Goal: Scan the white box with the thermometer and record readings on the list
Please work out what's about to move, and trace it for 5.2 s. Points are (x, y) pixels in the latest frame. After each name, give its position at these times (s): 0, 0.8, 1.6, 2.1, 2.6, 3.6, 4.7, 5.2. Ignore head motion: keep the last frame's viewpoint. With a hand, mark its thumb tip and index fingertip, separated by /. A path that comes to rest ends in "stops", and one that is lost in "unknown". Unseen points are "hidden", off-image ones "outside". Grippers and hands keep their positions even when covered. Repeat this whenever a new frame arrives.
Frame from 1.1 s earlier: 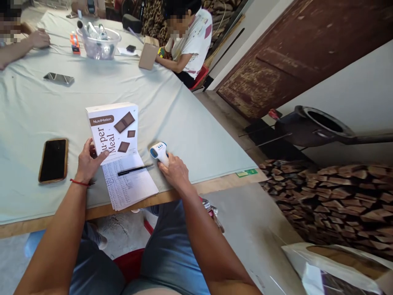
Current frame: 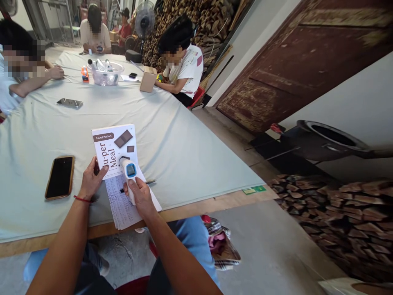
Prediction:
white Super Meal box: (115, 148) (113, 148) (119, 151) (130, 157) stops
white and blue infrared thermometer: (130, 175) (178, 176) (170, 182) stops
black pen: (145, 184) (145, 184) (136, 188) (163, 210) (159, 211) (160, 211) (162, 211) (164, 211)
left hand: (108, 166)/(105, 159) (109, 166)/(103, 157) (114, 172)/(107, 159) (119, 185)/(111, 162) stops
right hand: (129, 178)/(128, 186) (174, 183)/(169, 190) (149, 186)/(144, 185) (145, 207)/(147, 207) (142, 211)/(143, 212) stops

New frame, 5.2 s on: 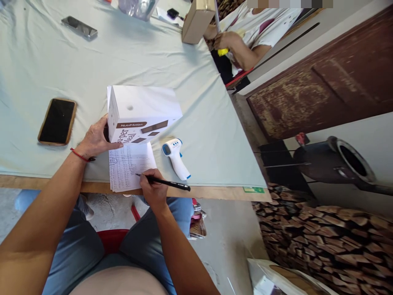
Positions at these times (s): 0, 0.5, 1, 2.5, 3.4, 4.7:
white Super Meal box: (142, 116) (139, 109) (128, 106) (126, 105) (121, 97) (130, 112)
white and blue infrared thermometer: (175, 157) (175, 157) (175, 157) (142, 140) (160, 143) (184, 157)
black pen: (164, 182) (166, 189) (134, 151) (126, 149) (126, 149) (173, 179)
left hand: (123, 147)/(117, 117) (120, 140)/(109, 110) (115, 126)/(105, 110) (114, 126)/(110, 115) (113, 119)/(107, 112) (122, 139)/(116, 122)
right hand: (142, 176)/(142, 178) (152, 171)/(150, 170) (153, 153)/(152, 144) (137, 145)/(133, 149) (154, 150)/(156, 143) (145, 171)/(146, 173)

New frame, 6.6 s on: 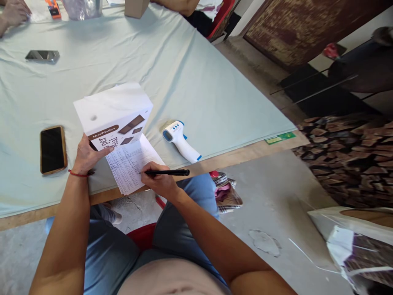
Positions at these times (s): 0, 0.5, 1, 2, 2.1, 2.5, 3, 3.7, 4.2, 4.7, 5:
white Super Meal box: (114, 120) (115, 121) (114, 120) (114, 119) (114, 118) (104, 109) (101, 111) (102, 110) (101, 110) (104, 111) (105, 112)
white and blue infrared thermometer: (180, 140) (180, 140) (180, 140) (180, 140) (180, 140) (175, 135) (136, 138) (128, 139) (144, 139) (178, 140) (178, 140)
black pen: (165, 172) (166, 174) (166, 173) (156, 167) (139, 155) (122, 153) (122, 153) (122, 153) (122, 153) (133, 149) (130, 152)
right hand: (143, 175)/(143, 177) (144, 175)/(143, 178) (144, 174)/(144, 177) (154, 154)/(147, 151) (152, 149)/(146, 147) (171, 142)/(180, 132) (131, 146)/(133, 154) (119, 144)/(125, 150) (139, 148)/(136, 146) (150, 145)/(147, 139) (142, 152)/(138, 154)

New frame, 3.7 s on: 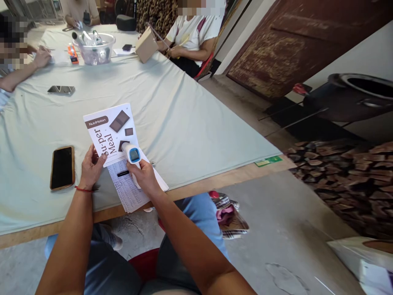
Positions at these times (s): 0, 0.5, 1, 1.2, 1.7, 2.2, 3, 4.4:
white Super Meal box: (112, 134) (111, 134) (113, 135) (114, 135) (127, 141) (127, 140) hidden (126, 141)
white and blue infrared thermometer: (133, 159) (148, 160) (178, 161) stops
black pen: (125, 172) (125, 172) (137, 168) (135, 171) (173, 197) (171, 194) (168, 194) (174, 192)
left hand: (106, 155)/(100, 143) (107, 155)/(100, 142) (110, 157)/(103, 145) (111, 159)/(103, 145) (119, 171)/(110, 153) (114, 164)/(104, 152) unknown
right hand: (126, 163)/(130, 169) (143, 168)/(140, 166) (153, 165)/(150, 159) (145, 171)/(142, 173) (149, 195)/(151, 195) (150, 196)/(152, 198) (149, 197)/(151, 199) (152, 194)/(154, 198)

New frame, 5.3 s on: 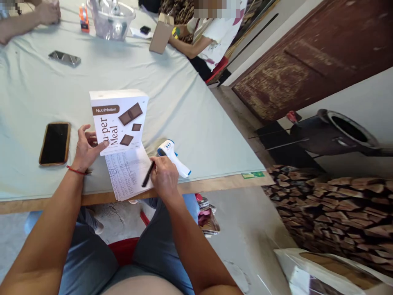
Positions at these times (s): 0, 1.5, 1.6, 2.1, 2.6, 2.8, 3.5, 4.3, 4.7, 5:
white Super Meal box: (119, 121) (110, 117) (110, 117) (109, 117) (109, 116) (109, 117) (116, 118) (122, 119) stops
white and blue infrared thermometer: (173, 157) (131, 146) (131, 147) (144, 144) (172, 147) (172, 151) (177, 162) stops
black pen: (149, 174) (131, 155) (131, 155) (131, 155) (131, 155) (131, 155) (161, 155) (158, 191) (155, 192) (154, 191)
left hand: (108, 143)/(92, 126) (103, 136)/(98, 128) (102, 136)/(98, 128) (103, 137)/(98, 127) (103, 137)/(98, 127) (103, 137)/(98, 128) (107, 141)/(102, 128) (110, 146)/(104, 130) stops
right hand: (153, 165)/(147, 160) (127, 152)/(124, 156) (126, 152)/(122, 154) (138, 153)/(131, 154) (167, 154)/(172, 148) (169, 158)/(178, 150) (144, 171)/(144, 173) (141, 186)/(145, 192) stops

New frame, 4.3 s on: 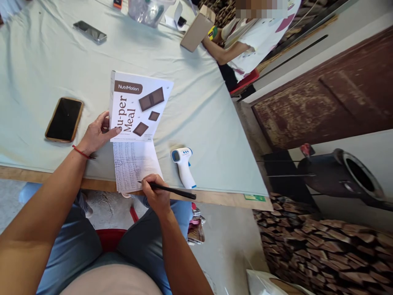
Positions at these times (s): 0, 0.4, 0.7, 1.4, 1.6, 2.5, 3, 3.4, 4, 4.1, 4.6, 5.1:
white Super Meal box: (139, 107) (139, 106) (139, 106) (140, 106) (140, 106) (139, 106) (131, 110) (127, 108) (123, 103) stops
white and blue infrared thermometer: (184, 166) (184, 166) (184, 166) (184, 166) (184, 166) (184, 166) (184, 166) (179, 153) (174, 102) (167, 100) (161, 102) (166, 102)
black pen: (168, 189) (166, 189) (166, 189) (168, 189) (169, 189) (174, 193) (148, 147) (172, 126) stops
left hand: (121, 133)/(117, 115) (121, 132)/(116, 115) (121, 132)/(115, 114) (122, 132)/(116, 114) (121, 132)/(116, 114) (121, 132)/(116, 113) (116, 128)/(111, 113) (114, 126)/(109, 111) stops
right hand: (143, 180)/(145, 187) (142, 181)/(144, 187) (142, 181)/(144, 187) (144, 180)/(146, 187) (144, 180)/(146, 187) (148, 178)/(149, 185) (151, 159)/(147, 152) (172, 161)/(181, 153) (155, 119)/(149, 132) (150, 112)/(145, 127) (146, 114)/(141, 125) (150, 116)/(145, 129)

